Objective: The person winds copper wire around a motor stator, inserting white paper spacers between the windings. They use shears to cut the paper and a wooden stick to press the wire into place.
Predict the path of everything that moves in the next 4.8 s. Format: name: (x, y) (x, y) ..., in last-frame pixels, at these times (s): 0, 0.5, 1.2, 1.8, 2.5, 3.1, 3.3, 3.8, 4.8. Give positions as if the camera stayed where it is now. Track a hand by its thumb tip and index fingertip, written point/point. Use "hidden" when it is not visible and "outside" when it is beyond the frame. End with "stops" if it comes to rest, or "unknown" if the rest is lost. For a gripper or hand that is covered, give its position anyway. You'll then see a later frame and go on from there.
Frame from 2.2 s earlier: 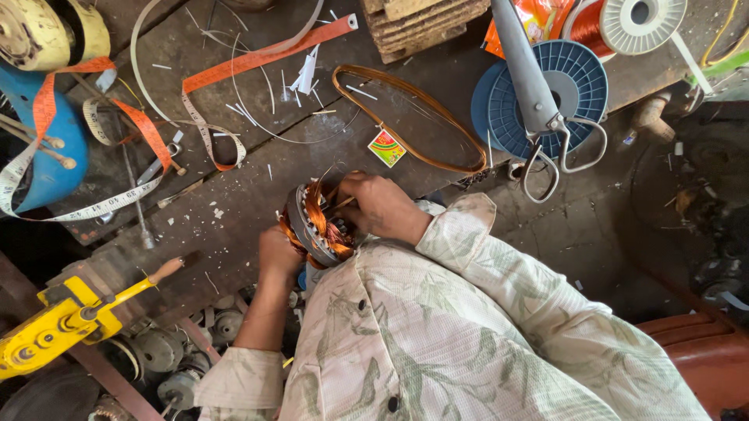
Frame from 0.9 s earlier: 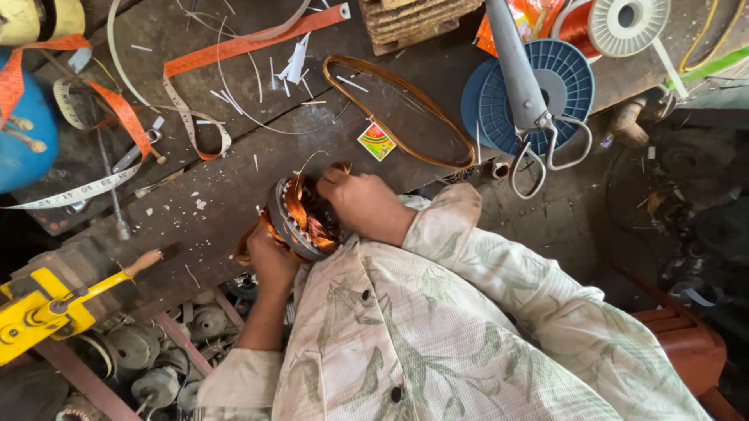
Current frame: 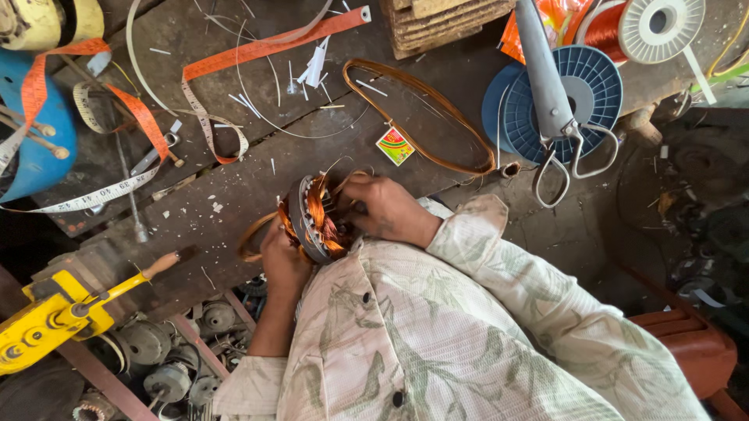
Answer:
motor stator with copper windings: (314, 219) (311, 219) (319, 218) (320, 222) (321, 219) (320, 211) (325, 207) stops
looped copper wire coil: (255, 235) (247, 237) (244, 238) (240, 270) (192, 310) (200, 310) (205, 305) (193, 320) (193, 320)
colorful matchbox: (396, 146) (396, 146) (396, 146) (396, 146) (396, 146) (382, 164) (375, 178) (273, 197) (273, 197)
left hand: (317, 232)/(311, 216) (323, 233)/(313, 213) (322, 241)/(316, 230) (277, 252)/(273, 231) (335, 237)/(328, 227) (336, 228)/(324, 218) stops
right hand: (353, 221)/(345, 207) (345, 224)/(345, 206) (373, 217)/(354, 211) (376, 211)/(350, 210) (359, 208)/(344, 207) (377, 170)/(386, 148) (374, 177)/(381, 157) (314, 156)/(299, 143) (317, 153)/(292, 151)

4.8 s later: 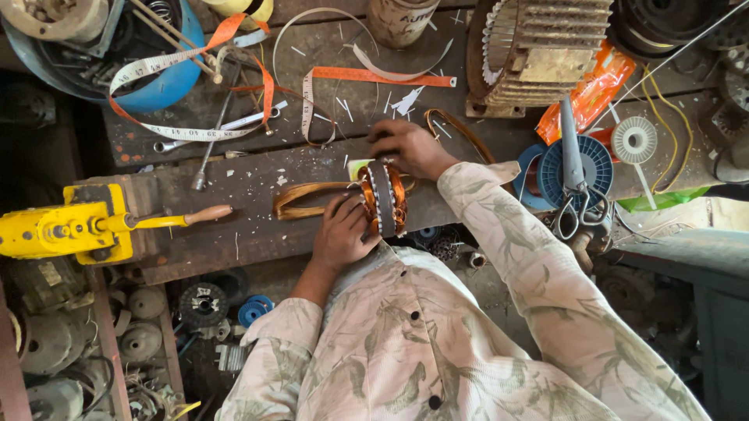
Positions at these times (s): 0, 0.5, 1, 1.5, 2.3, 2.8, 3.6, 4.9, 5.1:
large metal shears: (573, 175) (573, 175) (582, 186) (578, 190) (445, 188) (437, 190) (435, 190) (449, 170) (448, 172)
long white paper strip: (400, 77) (400, 77) (400, 77) (407, 79) (464, 87) (445, 106) (452, 104) (458, 98) (457, 98)
left hand: (377, 234)/(370, 215) (376, 234)/(369, 213) (346, 233)/(334, 216) (361, 63)/(366, 44) (421, 117)/(417, 95) (405, 133)/(402, 120) (416, 144)/(410, 143) (424, 131)/(421, 117) (425, 133)/(420, 119)
right hand: (386, 164)/(371, 153) (383, 155)/(373, 141) (584, 208)/(595, 197) (580, 237)/(608, 204) (444, 264)/(434, 206) (435, 263)/(429, 204) (435, 262)/(429, 209) (443, 243)/(434, 187) (441, 242)/(436, 187)

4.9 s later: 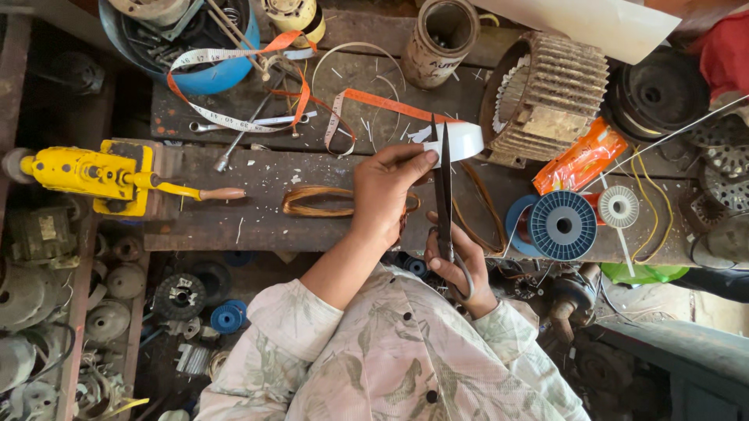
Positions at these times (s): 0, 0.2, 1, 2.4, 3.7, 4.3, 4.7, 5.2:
large metal shears: (445, 205) (444, 206) (446, 214) (458, 209) (428, 215) (440, 233) (462, 232) (461, 215)
long white paper strip: (462, 140) (461, 140) (527, 167) (485, 114) (463, 144) (501, 199) (474, 123) (497, 163)
left hand: (430, 158)/(429, 147) (431, 160)/(428, 149) (434, 154)/(424, 150) (430, 119)/(430, 108) (413, 149)/(410, 146) (434, 173)/(424, 172) (434, 136)/(428, 118) (449, 168)/(449, 159)
right hand: (430, 263)/(430, 214) (428, 263)/(431, 214) (430, 272)/(429, 228) (446, 259)/(437, 222) (413, 273)/(415, 229) (420, 288)/(424, 247) (438, 290)/(439, 243) (436, 275)/(440, 230)

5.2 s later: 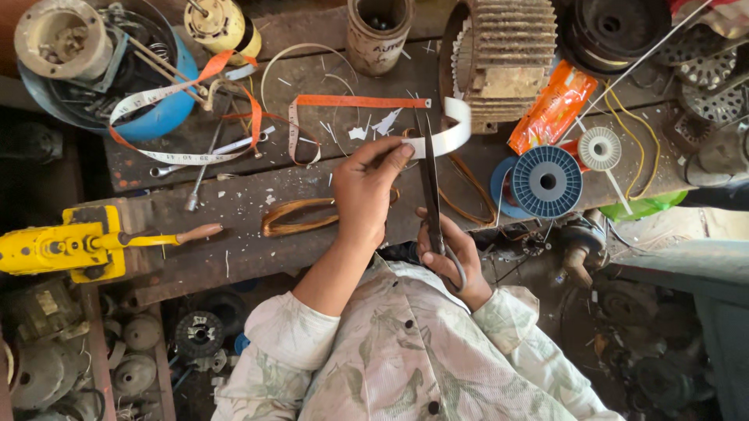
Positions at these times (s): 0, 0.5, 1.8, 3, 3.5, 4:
large metal shears: (431, 196) (425, 197) (491, 222) (550, 202) stops
long white paper strip: (451, 136) (432, 139) (407, 91) (400, 117) stops
small white paper spacer: hidden hidden hidden (359, 133) (421, 230) (407, 261)
left hand: (407, 152)/(405, 142) (403, 152)/(403, 147) (365, 85)/(360, 80) (347, 136)/(347, 121) (408, 224)/(408, 210) (394, 259)/(399, 251)
right hand: (424, 260)/(419, 213) (420, 261)/(415, 214) (468, 274)/(476, 236) (526, 236)/(556, 214) (424, 252)/(437, 222) (410, 267)/(415, 250)

